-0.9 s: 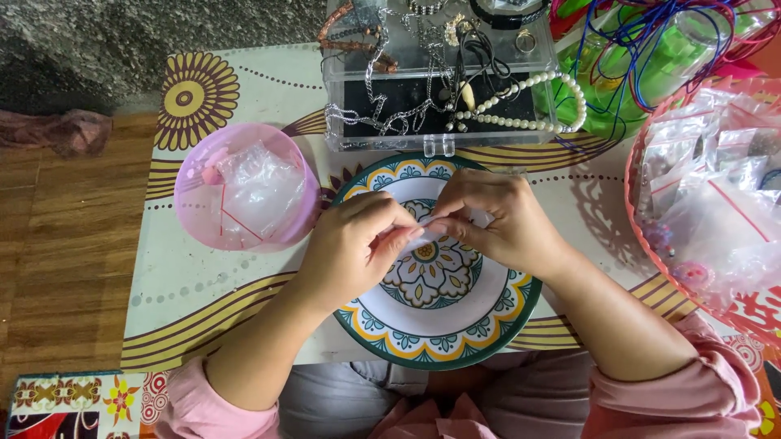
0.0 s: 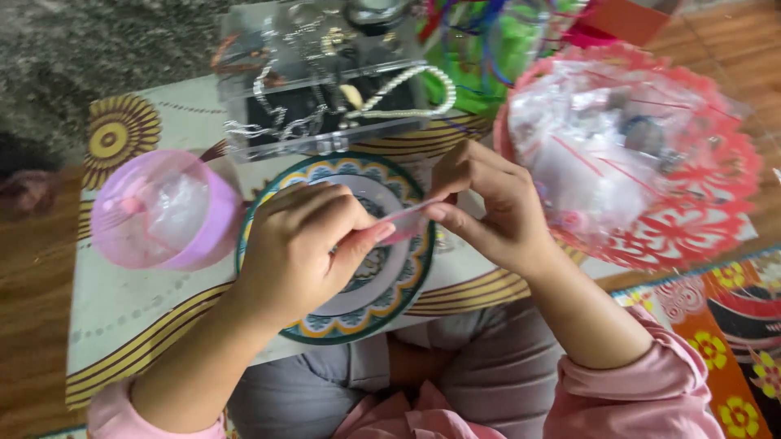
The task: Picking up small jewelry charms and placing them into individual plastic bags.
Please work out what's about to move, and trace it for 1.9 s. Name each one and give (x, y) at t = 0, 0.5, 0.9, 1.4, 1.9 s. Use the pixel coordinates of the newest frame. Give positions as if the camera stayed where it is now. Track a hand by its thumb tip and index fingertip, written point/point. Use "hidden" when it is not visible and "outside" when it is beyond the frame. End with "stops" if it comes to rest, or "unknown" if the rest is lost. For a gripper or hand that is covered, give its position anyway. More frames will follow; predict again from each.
small zip bag with pink charm: (405, 222) (699, 212) (653, 196) (723, 126) (687, 136)
clear zip bag with red seal line: (586, 185) (586, 185) (604, 204) (657, 124) (647, 133)
left hand: (390, 224)/(354, 237) (606, 203)/(641, 160) (604, 179)/(608, 179) (606, 164)/(626, 116) (619, 127)/(622, 133)
right hand: (424, 212)/(435, 205) (736, 201)/(740, 184) (663, 217)/(667, 211) (752, 138)/(775, 125) (708, 142)/(716, 131)

